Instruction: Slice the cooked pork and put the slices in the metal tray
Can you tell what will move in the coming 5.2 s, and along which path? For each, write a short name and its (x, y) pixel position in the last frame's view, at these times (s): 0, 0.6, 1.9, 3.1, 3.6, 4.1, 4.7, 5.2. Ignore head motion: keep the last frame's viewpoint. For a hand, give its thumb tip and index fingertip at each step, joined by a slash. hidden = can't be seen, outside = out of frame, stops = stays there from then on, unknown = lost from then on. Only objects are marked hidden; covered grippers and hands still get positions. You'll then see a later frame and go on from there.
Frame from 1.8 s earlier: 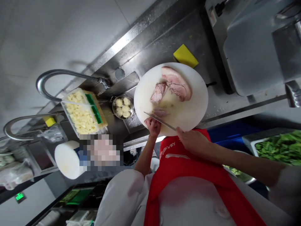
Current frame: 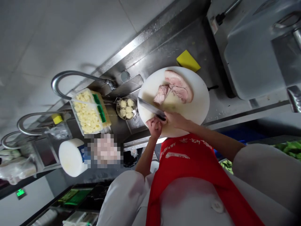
steel cleaver: (151, 109) (165, 110) (170, 124) (176, 125) (174, 126) (193, 123) (196, 124) (179, 124)
small chunk of cooked pork: (151, 122) (160, 127) (155, 122) (157, 124) (141, 135) (150, 106) stops
left hand: (159, 122)/(159, 120) (161, 129)/(156, 123) (157, 127)/(153, 124) (160, 129)/(157, 126) (142, 138)/(141, 136) (149, 109)/(147, 109) (162, 120)/(162, 118) (164, 128)/(165, 125)
right hand: (164, 118)/(165, 116) (180, 121)/(181, 117) (190, 135)/(187, 131) (195, 138)/(196, 136) (190, 135)/(192, 134) (211, 137)/(213, 137) (214, 138)/(215, 138) (196, 136)/(198, 136)

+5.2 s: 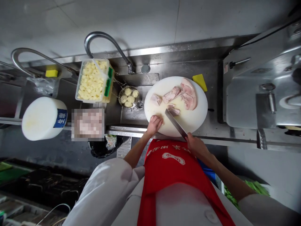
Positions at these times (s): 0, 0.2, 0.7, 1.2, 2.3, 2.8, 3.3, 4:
steel cleaver: (176, 124) (168, 124) (164, 121) (166, 124) (164, 122) (188, 122) (196, 134) (192, 131)
bunch of pork slices: (174, 111) (174, 111) (174, 111) (174, 111) (174, 111) (174, 111) (174, 119) (173, 119)
left hand: (162, 122)/(163, 121) (162, 121)/(164, 120) (162, 121)/(163, 121) (161, 122)/(163, 121) (159, 122)/(161, 122) (165, 119)/(167, 112) (172, 119)/(175, 115) (165, 116)/(164, 109)
right hand: (186, 138)/(187, 140) (179, 140)/(179, 141) (174, 138)/(174, 136) (175, 138)/(175, 138) (172, 137)/(173, 137) (191, 140)/(192, 141) (197, 148)/(201, 151) (190, 144)/(193, 149)

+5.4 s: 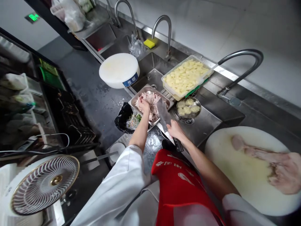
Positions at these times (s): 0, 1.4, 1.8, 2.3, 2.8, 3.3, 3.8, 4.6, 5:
steel cleaver: (164, 117) (259, 195) (258, 184) (249, 179) (253, 187) (249, 180) (256, 168) (249, 185) (253, 167)
small chunk of cooked pork: (238, 143) (241, 156) (243, 169) (240, 170) (235, 168) (233, 166) (238, 167) stops
left hand: (142, 99)/(142, 96) (245, 163)/(246, 154) (245, 178)/(247, 172) (243, 173)/(241, 171) (241, 173)/(238, 171) (241, 172)/(239, 169) (243, 170)/(240, 169) stops
right hand: (167, 126)/(167, 126) (266, 224)/(260, 223) (269, 215)/(262, 211) (268, 219)/(257, 206) outside/(261, 217) (265, 221)/(256, 211) (266, 202)/(257, 191) (266, 225)/(256, 216) (264, 202)/(255, 191)

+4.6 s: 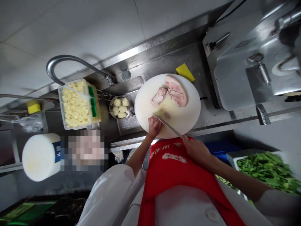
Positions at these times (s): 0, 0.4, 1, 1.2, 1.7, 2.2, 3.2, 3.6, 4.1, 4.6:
steel cleaver: (168, 127) (158, 115) (170, 129) (154, 113) (166, 126) (165, 124) (167, 128) (164, 124) (161, 122) (160, 120)
right hand: (187, 142)/(184, 139) (176, 130)/(172, 126) (187, 143)/(184, 141) (171, 128)/(169, 124) (183, 143)/(180, 141) (182, 142)/(180, 140) (182, 142)/(180, 140) (180, 139)/(178, 138) stops

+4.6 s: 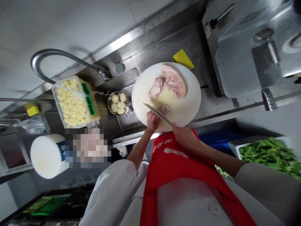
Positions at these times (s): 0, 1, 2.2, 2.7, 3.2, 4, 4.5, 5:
steel cleaver: (159, 114) (163, 120) (157, 116) (163, 119) (162, 118) (156, 110) (172, 107) (200, 111)
left hand: (158, 117)/(159, 114) (158, 117)/(159, 115) (157, 117)/(159, 115) (158, 116)/(159, 115) (158, 117)/(160, 114) (158, 117)/(159, 114) (149, 119)/(150, 115) (162, 114)/(168, 111)
right hand: (180, 133)/(177, 130) (182, 136)/(179, 134) (178, 131)/(175, 128) (181, 135)/(178, 132) (180, 134)/(178, 132) (174, 125)/(170, 122) (185, 124)/(186, 123) (207, 132)/(208, 131)

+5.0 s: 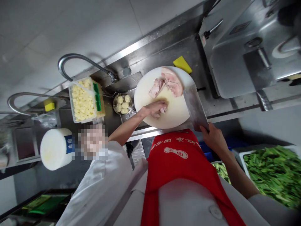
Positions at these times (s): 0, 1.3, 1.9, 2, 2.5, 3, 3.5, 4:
steel cleaver: (195, 108) hidden (179, 114) stops
small chunk of cooked pork: (156, 115) (156, 115) (153, 117) (152, 118) (149, 117) (150, 119) (149, 113) (154, 114)
bunch of pork slices: (162, 109) (87, 142) hidden hidden hidden hidden hidden hidden
left hand: (161, 111)/(167, 108) (91, 134)/(88, 134) (154, 119)/(154, 117) (154, 119)/(153, 118) (151, 120)/(146, 116) (145, 124)/(146, 121) (151, 117)/(151, 113) (153, 117)/(155, 113)

